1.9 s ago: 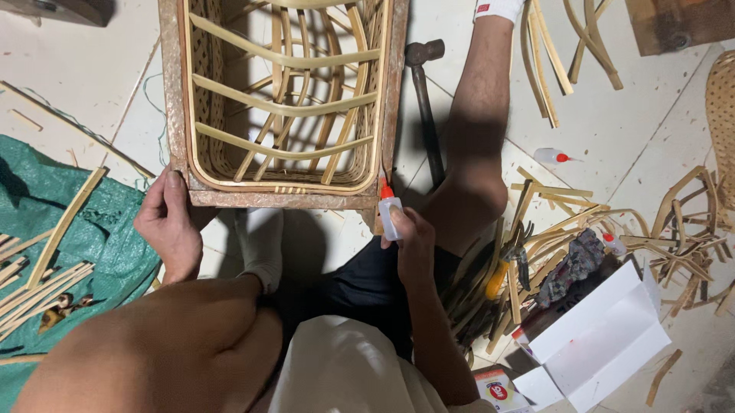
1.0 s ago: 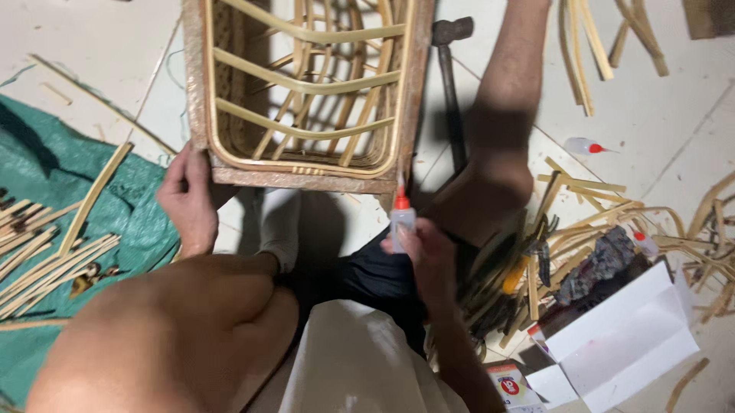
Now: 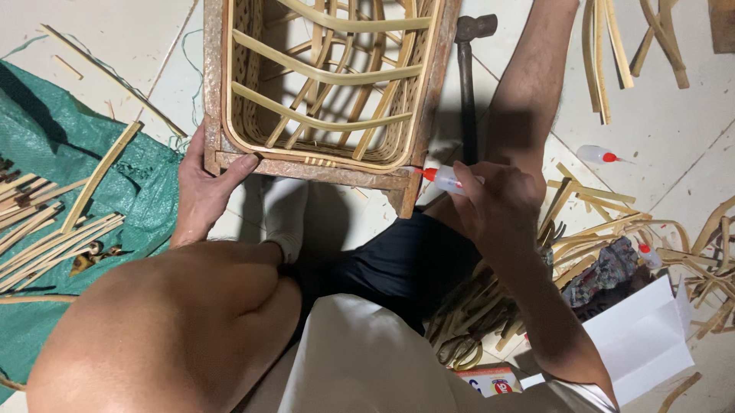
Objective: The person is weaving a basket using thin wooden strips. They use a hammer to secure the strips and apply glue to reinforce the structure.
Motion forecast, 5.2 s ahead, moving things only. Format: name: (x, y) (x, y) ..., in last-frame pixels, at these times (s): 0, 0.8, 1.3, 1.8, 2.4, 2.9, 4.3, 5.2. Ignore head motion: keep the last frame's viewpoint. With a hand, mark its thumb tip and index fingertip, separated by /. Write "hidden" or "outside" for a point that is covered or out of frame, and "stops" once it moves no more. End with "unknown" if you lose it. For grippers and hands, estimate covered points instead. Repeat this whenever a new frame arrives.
small glue bottle with red nozzle: (449, 180) (422, 198) (386, 194) (355, 187) (328, 180) (402, 111) outside outside
left hand: (254, 159)/(218, 114) (256, 163)/(215, 118) (250, 161)/(215, 120) (247, 160)/(214, 120) (239, 157)/(215, 123) (205, 140)/(198, 119) (193, 142)/(198, 124) (192, 140)/(196, 122)
right hand: (454, 195)/(459, 168) (425, 210)/(431, 186) (388, 204)/(393, 182) (357, 194)/(361, 174) (335, 189)/(336, 171) (403, 127)/(403, 101) outside outside

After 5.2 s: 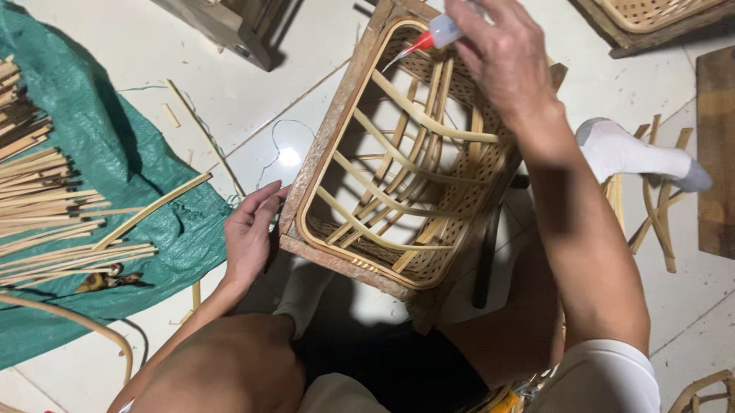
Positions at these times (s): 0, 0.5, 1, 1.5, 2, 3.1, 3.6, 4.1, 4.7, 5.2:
small glue bottle with red nozzle: (443, 30) (428, 23) (539, 61) (544, 98) (538, 95) (523, 198) (528, 179) (532, 162) (489, 224) (487, 225)
left hand: (271, 200)/(279, 184) (269, 203)/(277, 187) (266, 271)/(281, 261) (243, 291)/(244, 292) (245, 287)/(243, 291) (232, 213)/(225, 201) (280, 218)/(276, 195) (273, 217)/(270, 195) (273, 213)/(272, 191) (267, 211)/(269, 189)
right hand: (457, 39)/(446, 11) (442, 21)/(437, 3) (528, 82)/(557, 47) (537, 110)/(559, 84) (540, 112)/(559, 80) (539, 203)/(514, 192) (550, 179)/(522, 172) (546, 162)/(521, 168) (498, 226)/(482, 229) (496, 229)/(476, 233)

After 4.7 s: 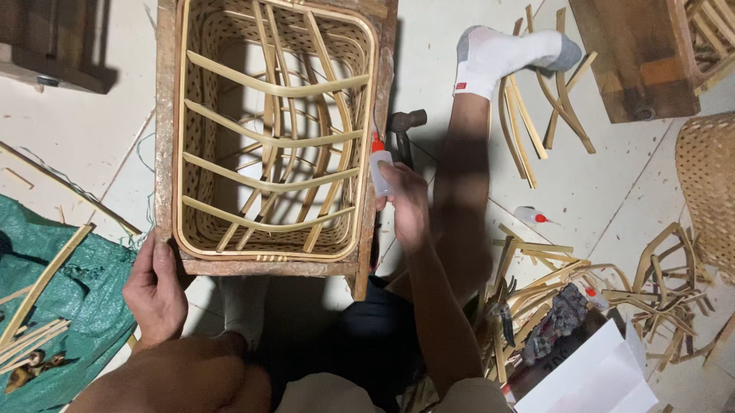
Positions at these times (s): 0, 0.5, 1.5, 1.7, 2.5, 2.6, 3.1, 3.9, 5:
small glue bottle with red nozzle: (380, 170) (379, 172) (375, 229) (375, 244) (549, 282) (549, 272) (514, 230) hidden (450, 229)
thin bamboo strip: (69, 187) (69, 187) (69, 187) (69, 187) (69, 187) (69, 187) (69, 187) (93, 192) (87, 281)
wide curved bamboo strip: (45, 280) (45, 280) (45, 280) (45, 280) (45, 280) (45, 280) (45, 280) (45, 280) (53, 294)
left hand: (163, 249)/(158, 228) (156, 249)/(152, 227) (155, 251)/(154, 229) (156, 251)/(153, 230) (191, 276)/(145, 249) (196, 276)/(150, 247) (125, 291)/(65, 271) (125, 214)/(124, 226) (79, 293)/(64, 290)
right hand: (387, 169)/(377, 178) (387, 172)/(375, 184) (383, 223)/(370, 236) (382, 239)/(368, 253) (529, 268)/(543, 277) (527, 262)/(537, 264) (506, 218)/(517, 213) (447, 220)/(463, 204) (351, 239)/(362, 215)

